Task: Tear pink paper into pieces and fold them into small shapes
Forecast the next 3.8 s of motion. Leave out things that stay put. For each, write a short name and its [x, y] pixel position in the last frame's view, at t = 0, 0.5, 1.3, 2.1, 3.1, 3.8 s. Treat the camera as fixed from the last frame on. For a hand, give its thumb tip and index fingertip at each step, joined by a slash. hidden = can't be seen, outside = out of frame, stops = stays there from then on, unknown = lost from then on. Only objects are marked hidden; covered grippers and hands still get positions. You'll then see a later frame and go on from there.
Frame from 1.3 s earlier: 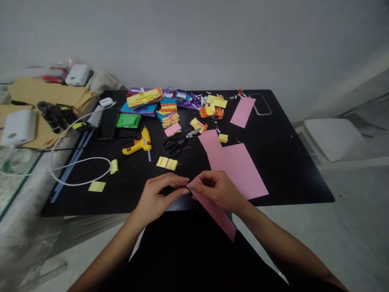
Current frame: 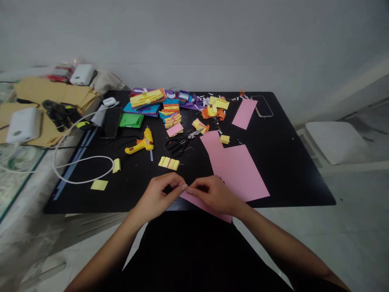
creased pink paper strip: [205, 206] [187, 181] [188, 179] [188, 179] [190, 179] [187, 180]
left hand: [185, 185]/[185, 187] [164, 178]/[162, 183] [179, 186]/[186, 182] [182, 189]/[188, 183] [184, 192]/[178, 176] [164, 191]/[161, 178]
right hand: [185, 190]/[185, 196] [202, 179]/[194, 173] [196, 183]/[190, 184] [195, 184]/[187, 175] [209, 181]/[206, 173] [210, 182]/[209, 174]

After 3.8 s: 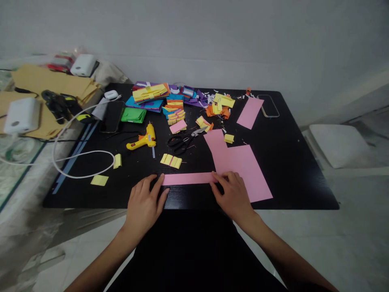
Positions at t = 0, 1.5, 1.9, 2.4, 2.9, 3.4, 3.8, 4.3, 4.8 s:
creased pink paper strip: [189, 178] [185, 180] [187, 181] [186, 186] [191, 191] [189, 188] [185, 186] stops
left hand: [166, 189]/[163, 175] [163, 186]/[164, 174] [167, 183]/[164, 170] [166, 180]/[164, 162] [189, 184]/[188, 175] [189, 177]/[188, 178] [184, 171]/[183, 175] [180, 167]/[180, 170] [180, 164]/[180, 166]
right hand: [213, 181]/[212, 173] [194, 184]/[184, 176] [195, 182]/[185, 175] [190, 185]/[190, 187] [186, 199]/[191, 186] [187, 198]/[190, 185] [187, 208]/[186, 196] [187, 215]/[186, 203] [186, 214]/[185, 203]

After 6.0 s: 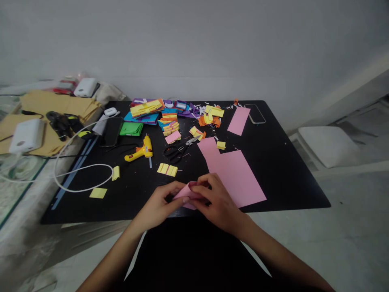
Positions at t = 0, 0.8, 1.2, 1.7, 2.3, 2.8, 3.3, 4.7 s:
creased pink paper strip: [187, 195] [185, 203] [184, 203] [186, 207] [186, 210] [188, 211] [191, 207] [192, 200]
left hand: [190, 199]/[192, 191] [184, 195]/[181, 196] [181, 194]/[176, 199] [180, 201]/[171, 211] [178, 205]/[167, 219] [180, 206]/[166, 220] [175, 205]/[174, 209] [178, 189]/[179, 193]
right hand: [191, 198]/[187, 190] [191, 193]/[192, 191] [192, 193]/[192, 188] [193, 193]/[193, 192] [192, 198]/[192, 199] [193, 199]/[192, 201] [198, 192]/[197, 194] [202, 186]/[201, 187]

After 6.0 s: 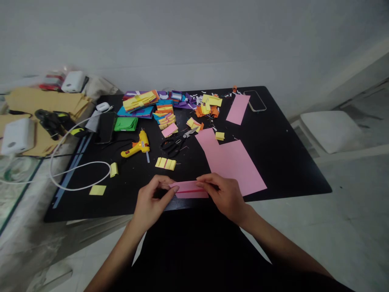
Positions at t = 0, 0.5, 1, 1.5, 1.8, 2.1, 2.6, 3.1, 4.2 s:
creased pink paper strip: [190, 190] [193, 189] [192, 191] [190, 191] [189, 190] [191, 187] [193, 199] [195, 200] [186, 195]
left hand: [176, 187]/[173, 185] [176, 188]/[172, 189] [174, 186]/[174, 189] [171, 183]/[171, 186] [170, 180]/[171, 182] [178, 183]/[178, 187] [185, 188]/[184, 192] [185, 187]/[185, 189] [178, 187]/[179, 185]
right hand: [197, 183]/[194, 180] [199, 181]/[196, 179] [199, 180]/[198, 179] [199, 178]/[199, 177] [199, 177]/[199, 177] [203, 176]/[202, 176] [194, 198]/[194, 185] [188, 196]/[190, 187] [196, 181]/[196, 180]

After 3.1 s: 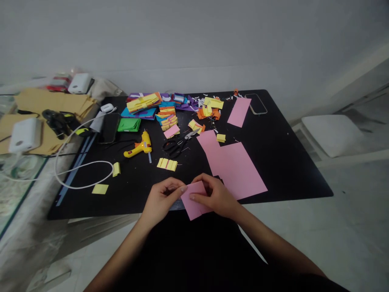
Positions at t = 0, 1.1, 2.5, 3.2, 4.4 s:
creased pink paper strip: [196, 200] [187, 195] [187, 196] [190, 189] [185, 205]
left hand: [186, 187]/[186, 190] [180, 187]/[181, 185] [177, 186]/[178, 189] [172, 184]/[174, 189] [189, 188]/[189, 191]
right hand: [189, 196]/[191, 187] [197, 181]/[197, 180] [197, 182]/[196, 188] [201, 179]/[200, 184] [192, 189]/[193, 191]

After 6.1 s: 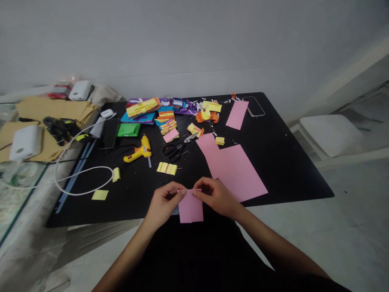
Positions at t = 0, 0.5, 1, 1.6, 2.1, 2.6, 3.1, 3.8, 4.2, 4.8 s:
creased pink paper strip: [191, 207] [199, 215] [203, 207] [198, 214] [192, 202] [200, 208] [206, 206] [192, 124] [193, 108] [186, 104]
left hand: [187, 190]/[187, 194] [188, 198]/[189, 202] [178, 193]/[177, 198] [188, 197]/[189, 202] [184, 191]/[187, 184] [191, 193]/[192, 187] [189, 191]/[185, 193] [179, 122]/[168, 119] [179, 110]/[180, 105] [179, 115]/[176, 104]
right hand: [190, 193]/[193, 193] [193, 198]/[192, 199] [199, 190]/[198, 191] [194, 198]/[194, 200] [194, 183]/[194, 184] [193, 181]/[190, 185] [196, 173]/[191, 181] [190, 125]/[188, 115] [198, 102]/[213, 90] [191, 112]/[193, 99]

